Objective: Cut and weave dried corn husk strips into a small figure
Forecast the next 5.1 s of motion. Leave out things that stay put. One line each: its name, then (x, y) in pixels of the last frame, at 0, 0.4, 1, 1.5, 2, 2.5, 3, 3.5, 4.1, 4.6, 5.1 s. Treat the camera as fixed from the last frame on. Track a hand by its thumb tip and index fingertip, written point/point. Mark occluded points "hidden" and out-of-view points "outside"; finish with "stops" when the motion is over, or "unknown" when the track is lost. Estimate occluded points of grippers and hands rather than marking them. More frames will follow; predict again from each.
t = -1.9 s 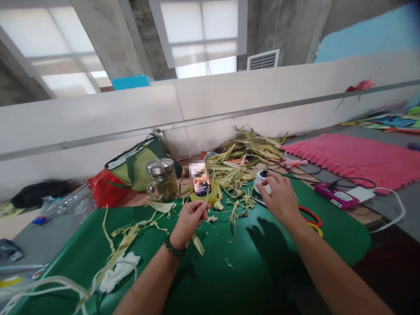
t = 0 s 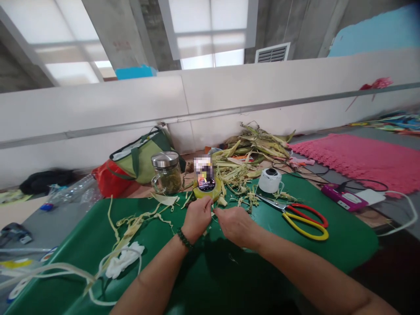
bundle of corn husk strips: (211, 217) (229, 237) (222, 227) (223, 231) (214, 234) (218, 234) (216, 239) (218, 238) (218, 235) (219, 226) (218, 234)
left hand: (212, 200)/(211, 211) (225, 213)/(232, 210) (217, 205)/(219, 214) (219, 199)/(220, 208) (221, 211)/(223, 211) (228, 208)/(221, 214) (230, 218)/(221, 216) (220, 213)/(223, 218) (222, 210)/(224, 217) (224, 207)/(219, 210) (221, 202)/(214, 207)
right hand: (222, 217)/(219, 218) (222, 199)/(221, 200) (221, 200)/(227, 211) (220, 203)/(223, 211) (225, 211)/(230, 219) (228, 210)/(233, 214) (226, 221)/(229, 228) (224, 211)/(220, 214) (224, 209)/(221, 210) (235, 206)/(233, 208) (229, 217)/(230, 221)

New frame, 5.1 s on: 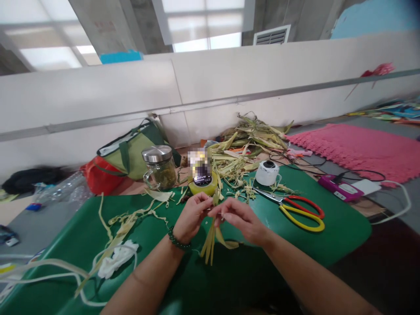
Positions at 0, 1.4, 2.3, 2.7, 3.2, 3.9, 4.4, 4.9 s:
bundle of corn husk strips: (213, 231) (220, 235) (226, 235) (229, 239) (206, 233) (215, 236) (210, 208) (206, 227)
left hand: (216, 198)/(209, 203) (220, 204)/(215, 211) (223, 209)/(224, 215) (222, 214)/(226, 220) (221, 206)/(221, 214) (217, 207)/(219, 214) (219, 209)/(221, 217) (216, 202)/(213, 209)
right hand: (224, 213)/(225, 218) (222, 205)/(226, 213) (222, 208)/(226, 205) (219, 209)/(218, 200) (227, 208)/(228, 213) (227, 207)/(225, 196) (222, 214)/(222, 217) (245, 183)/(253, 195)

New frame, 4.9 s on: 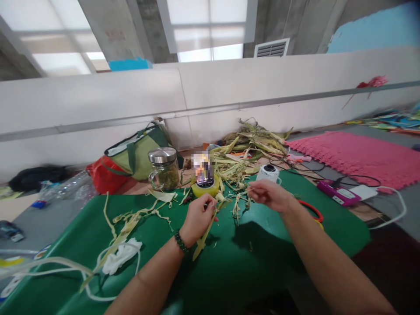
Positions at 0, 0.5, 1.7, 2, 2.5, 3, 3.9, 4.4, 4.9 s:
left hand: (218, 202)/(215, 209) (217, 202)/(216, 210) (218, 200)/(216, 208) (216, 196)/(211, 201) (215, 205)/(218, 198) (218, 200)/(218, 195) (211, 196)/(213, 202) (216, 193)/(212, 202) (221, 197)/(216, 207)
right hand: (246, 184)/(254, 196) (257, 171)/(262, 178) (216, 208)/(216, 210) (216, 208)/(218, 212) (219, 205)/(220, 210) (218, 204)/(218, 210) (224, 201)/(225, 206) (230, 200)/(233, 208) (231, 197)/(237, 202)

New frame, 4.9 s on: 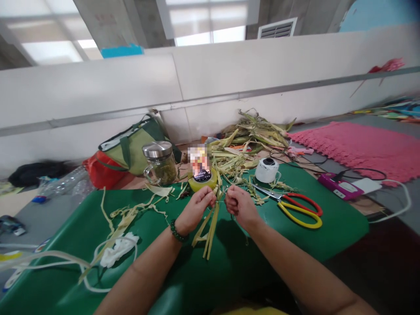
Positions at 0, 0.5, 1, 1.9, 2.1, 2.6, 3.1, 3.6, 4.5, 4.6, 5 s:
bundle of corn husk strips: (212, 220) (208, 226) (187, 219) (213, 229) (217, 220) (218, 218) (217, 218) (220, 224) (218, 219) (218, 216) (214, 217)
left hand: (217, 192)/(212, 203) (218, 193)/(211, 203) (201, 189)/(194, 196) (214, 208)/(216, 209) (213, 203)/(217, 206) (213, 199)/(212, 202) (212, 201)/(210, 203) (213, 203)/(215, 208) (210, 205)/(217, 206) (208, 203)/(214, 207) (208, 199)/(210, 205)
right hand: (228, 192)/(234, 197) (229, 190)/(236, 196) (270, 175)/(274, 175) (212, 209)/(217, 219) (213, 200)/(212, 203) (217, 202)/(213, 197) (216, 205)/(217, 211) (216, 202)/(209, 208) (219, 196)/(223, 203) (224, 195)/(227, 202) (226, 197)/(229, 205)

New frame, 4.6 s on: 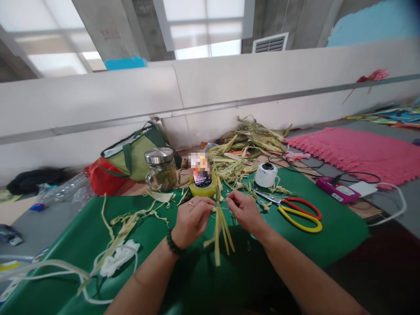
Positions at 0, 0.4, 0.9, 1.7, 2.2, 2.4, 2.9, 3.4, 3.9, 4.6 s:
bundle of corn husk strips: (219, 220) (216, 222) (222, 242) (211, 228) (204, 227) (198, 223) (201, 224) (218, 231) (218, 234) (211, 230)
left hand: (210, 207)/(216, 211) (209, 204)/(211, 209) (226, 216)/(224, 212) (219, 202)/(216, 202) (218, 201)/(210, 210) (215, 201)/(208, 205) (219, 207)/(215, 209) (220, 209)/(219, 193) (228, 213)/(227, 212) (223, 205)/(218, 213)
right hand: (224, 200)/(228, 207) (227, 202)/(230, 210) (226, 206)/(230, 212) (226, 205)/(230, 211) (232, 205)/(234, 210) (246, 195)/(251, 202) (212, 214)/(209, 207) (223, 206)/(222, 211) (227, 213)/(228, 218) unknown

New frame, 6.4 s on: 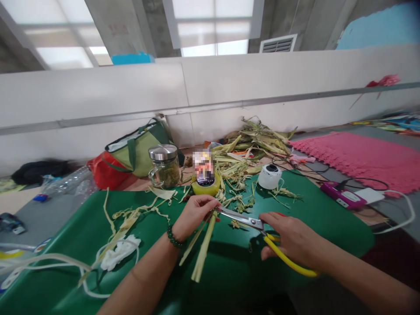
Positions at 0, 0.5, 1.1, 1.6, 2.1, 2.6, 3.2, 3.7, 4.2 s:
bundle of corn husk strips: (207, 234) (204, 235) (217, 246) (215, 251) (216, 250) (204, 226) (213, 244) (197, 213) (213, 208)
red and yellow handled scissors: (268, 234) (269, 231) (270, 231) (267, 233) (267, 234) (304, 231) (321, 222) stops
left hand: (224, 200)/(222, 208) (224, 202)/(221, 211) (224, 204)/(218, 214) (226, 210)/(219, 220) (225, 210)/(219, 220) (210, 195)/(207, 205) (228, 212)/(227, 218) (198, 193)/(188, 171) (185, 178)/(190, 186)
right hand: (260, 255)/(258, 224) (260, 248)/(263, 225) (262, 248)/(264, 222) (261, 253)/(263, 226) (260, 254)/(264, 229) (312, 229)/(295, 220) (245, 218)/(236, 193) (238, 172)/(237, 172) (205, 195)/(209, 202)

